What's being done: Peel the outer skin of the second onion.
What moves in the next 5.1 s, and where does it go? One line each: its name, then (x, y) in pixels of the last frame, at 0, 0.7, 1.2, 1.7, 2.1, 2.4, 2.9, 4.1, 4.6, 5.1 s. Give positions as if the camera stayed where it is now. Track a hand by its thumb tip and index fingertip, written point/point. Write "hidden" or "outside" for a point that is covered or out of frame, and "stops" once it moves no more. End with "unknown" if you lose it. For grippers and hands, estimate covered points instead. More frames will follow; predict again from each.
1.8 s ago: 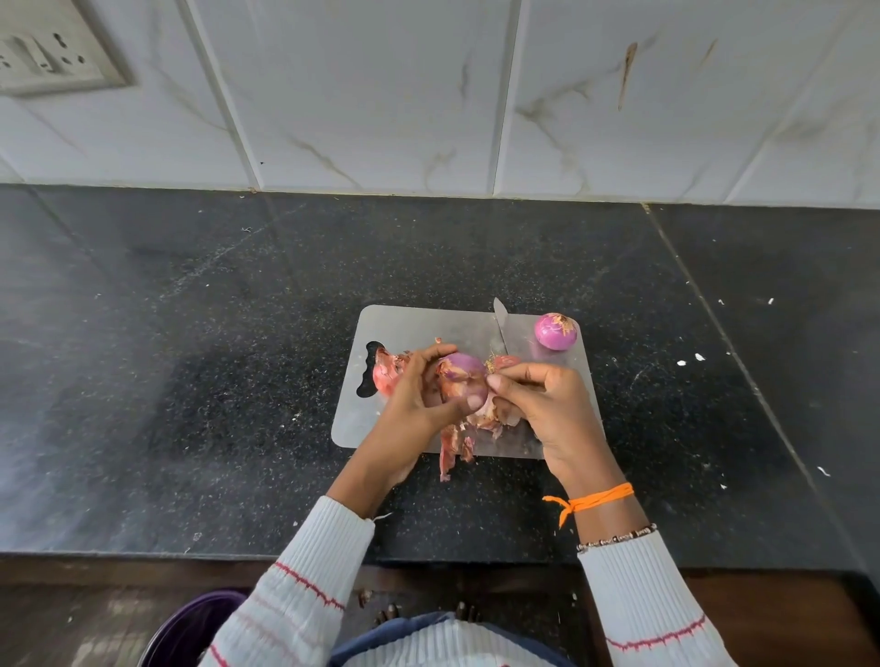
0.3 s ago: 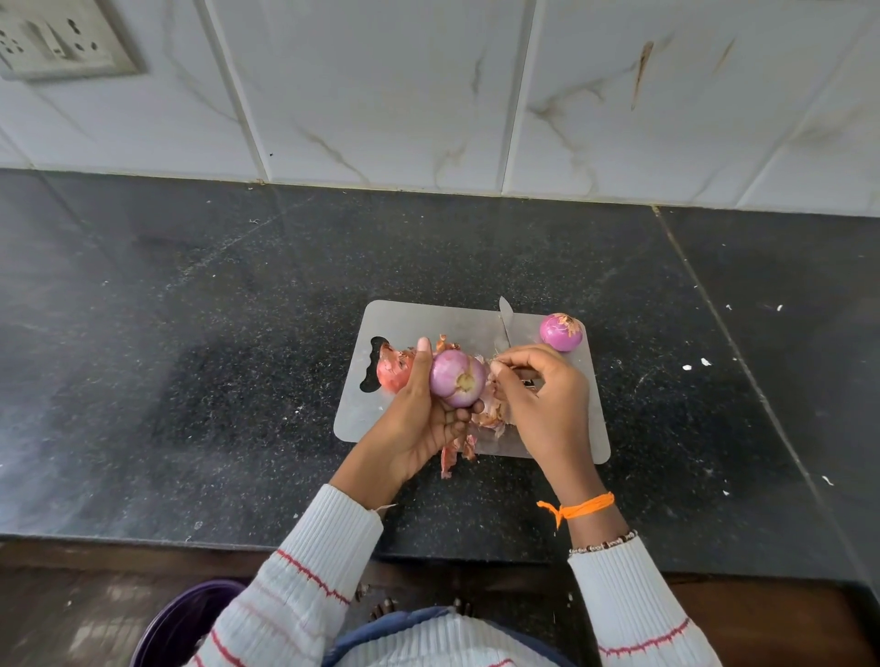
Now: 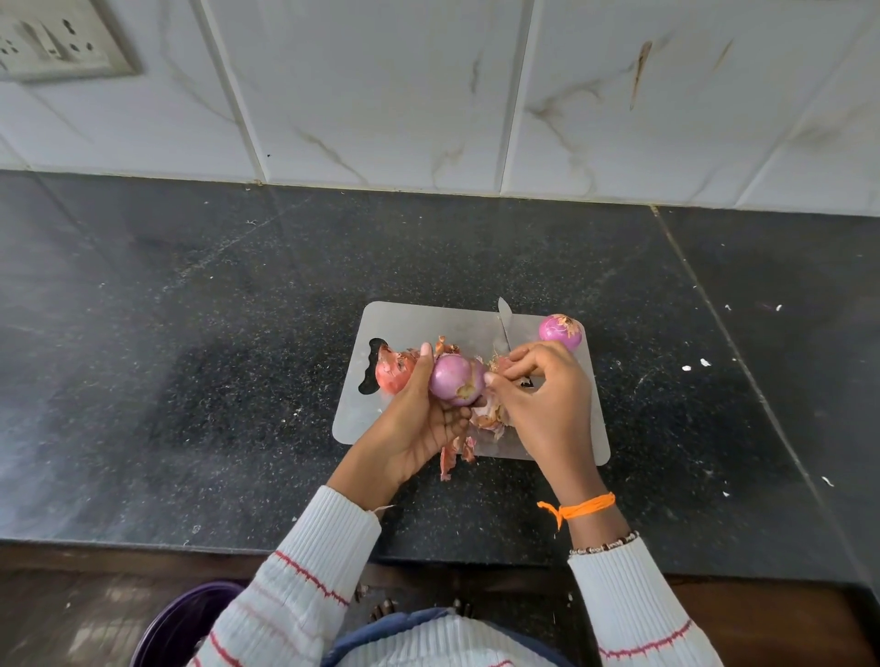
double-lobed red onion: (458, 380) (458, 382) (468, 374) (471, 379) (470, 378) (468, 380) (471, 381) (473, 379) (477, 387) (471, 378)
left hand: (433, 345)/(484, 382) (451, 351)/(479, 358) (471, 375)/(476, 341) (487, 399)/(472, 354) (486, 399)/(471, 354) (486, 411)/(470, 362) (484, 406)/(472, 352) (490, 406)/(485, 349) (489, 402)/(490, 364) (487, 394)/(480, 358)
right hand: (494, 375)/(505, 376) (474, 398)/(483, 389) (485, 367)/(490, 359) (495, 372)/(493, 371) (494, 367)/(492, 358) (494, 374)/(493, 370) (495, 371)/(493, 361) (500, 370)/(499, 365) (503, 373)/(500, 366) (500, 354)/(500, 347)

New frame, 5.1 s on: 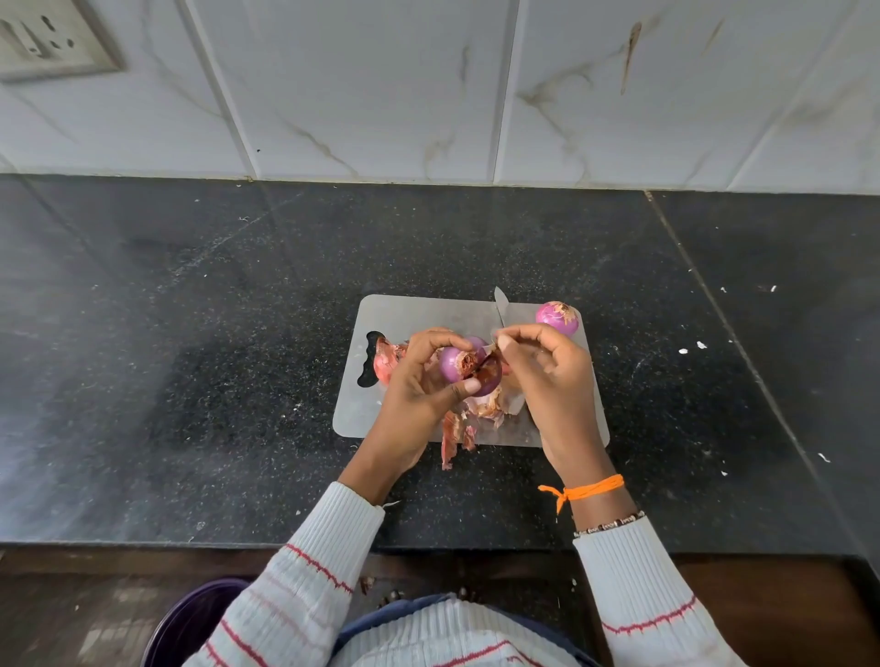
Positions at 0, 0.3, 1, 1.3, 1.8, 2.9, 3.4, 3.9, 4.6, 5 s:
double-lobed red onion: (469, 366) (454, 357) (446, 363) (449, 362) (462, 372) (467, 373) (463, 368) (462, 374) (456, 370) (445, 366)
left hand: (485, 382)/(477, 346) (482, 387)/(459, 357) (457, 346)/(433, 336) (460, 350)/(439, 336) (460, 349)/(453, 332) (465, 357)/(467, 345) (451, 348)/(456, 337) (444, 346)/(467, 341) (438, 348)/(453, 337) (444, 347)/(448, 336)
right hand: (497, 342)/(496, 335) (475, 355)/(473, 344) (471, 357)/(471, 356) (480, 354)/(479, 347) (479, 353)/(475, 349) (509, 344)/(503, 341) (511, 355)/(497, 343) (493, 354)/(471, 334) (507, 362)/(492, 355) (465, 363)/(476, 353)

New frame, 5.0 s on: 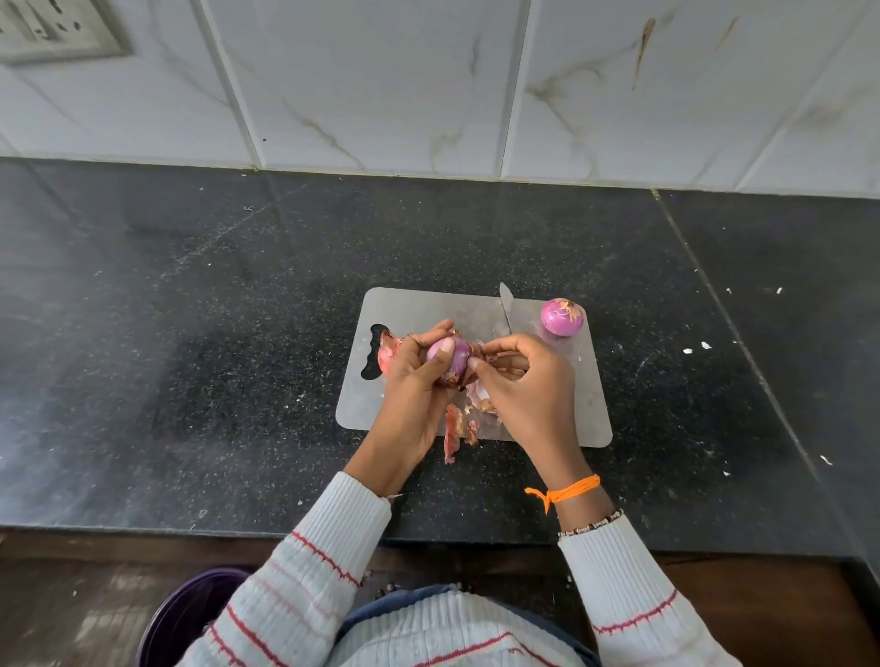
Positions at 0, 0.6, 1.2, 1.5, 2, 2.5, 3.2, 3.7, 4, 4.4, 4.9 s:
double-lobed red onion: (451, 360) (453, 362) (461, 364) (463, 371) (469, 371) (474, 380) (489, 355) (493, 368) (501, 368) (512, 359) (518, 363)
left hand: (451, 341)/(455, 330) (459, 346)/(453, 336) (466, 345)/(458, 341) (460, 338)/(464, 348) (438, 344)/(463, 353) (464, 362)/(470, 354) (466, 343)/(469, 333) (495, 366)/(495, 340) (452, 348)/(473, 348) (511, 350)/(488, 342) (509, 345)/(501, 351)
right hand: (471, 358)/(482, 348) (474, 357)/(481, 355) (507, 352)/(502, 349) (483, 355)/(483, 346) (461, 388)/(469, 341) (466, 393)/(473, 343) (506, 349)/(492, 350) (507, 344)/(486, 353) (519, 346)/(500, 351) (528, 341)/(508, 345) (525, 343)/(519, 346)

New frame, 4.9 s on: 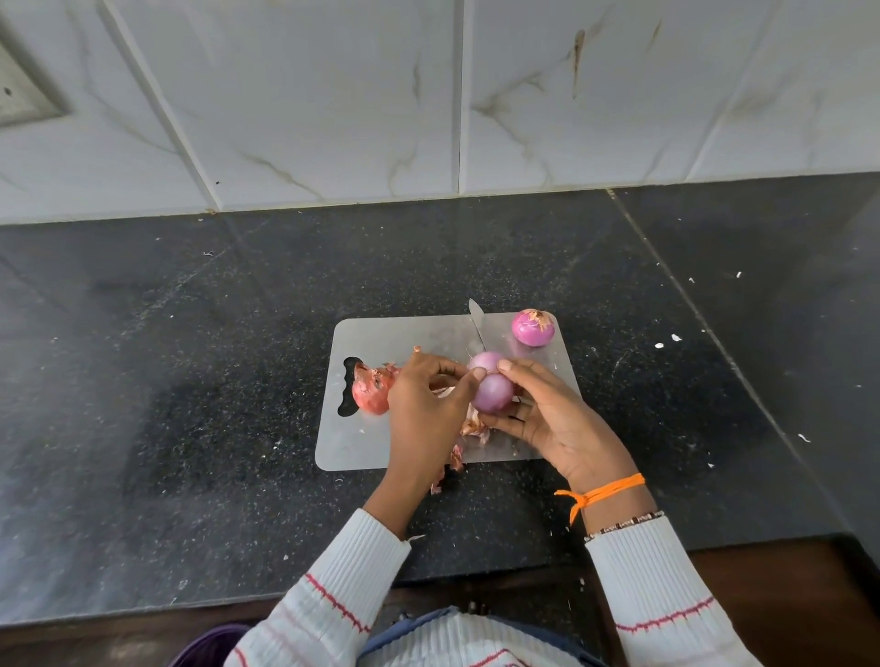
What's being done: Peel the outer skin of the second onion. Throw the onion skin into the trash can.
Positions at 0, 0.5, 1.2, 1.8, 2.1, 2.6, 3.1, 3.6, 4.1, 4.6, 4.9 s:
double-lobed red onion: (491, 382) (485, 376) (482, 384) (481, 387) (498, 379) (543, 358) (544, 355) (538, 349) stops
black-handled knife: (484, 345) (484, 345) (484, 345) (484, 345) (484, 345) (484, 345) (484, 345) (484, 345) (486, 375) (466, 380) (474, 373)
bunch of large onion skins: (474, 424) (474, 424) (474, 424) (474, 424) (474, 424) (474, 424) (474, 424) (474, 424) (462, 420) (446, 424) (449, 420)
left hand: (480, 366)/(473, 373) (463, 374)/(464, 378) (453, 384)/(464, 395) (468, 368)/(455, 385) (435, 369)/(437, 407) (461, 384)/(469, 405) (457, 385)/(463, 404) (465, 391)/(471, 409) (454, 433)/(465, 415) (423, 418)/(441, 407) (466, 427)/(460, 384)
right hand: (496, 362)/(490, 364) (479, 364)/(495, 353) (475, 374)/(492, 359) (491, 371)/(475, 375) (508, 364)/(497, 364) (530, 365)/(541, 339) (526, 362)/(545, 331) (538, 354)/(542, 323) (509, 406)/(504, 387) (478, 407)/(496, 383) (512, 400)/(521, 384)

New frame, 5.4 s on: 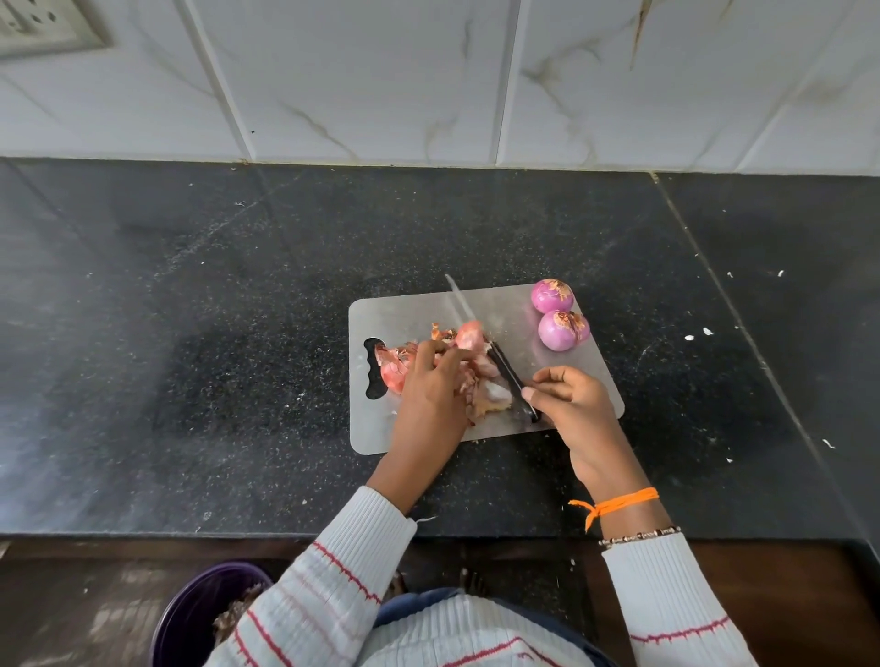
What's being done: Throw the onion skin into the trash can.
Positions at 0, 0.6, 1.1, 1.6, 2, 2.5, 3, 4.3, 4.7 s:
black-handled knife: (491, 347) (513, 344) stops
bunch of large onion skins: (476, 382) (455, 374) (456, 368) (456, 364) (460, 359) (430, 373) (213, 488) (230, 638) (236, 627)
left hand: (444, 393)/(468, 352) (419, 397)/(398, 321) (436, 375)/(436, 319) (428, 364)/(442, 356) (430, 358)/(444, 363) (419, 385)/(419, 369) (191, 517)/(177, 506) outside/(164, 654) outside/(83, 663)
right hand: (522, 391)/(530, 380) (491, 392)/(519, 328) (456, 399)/(463, 318) (464, 362)/(443, 334) (460, 361)/(452, 350) (441, 373)/(432, 353) (201, 500)/(182, 488) (202, 631)/(199, 636) (108, 651)/(83, 666)

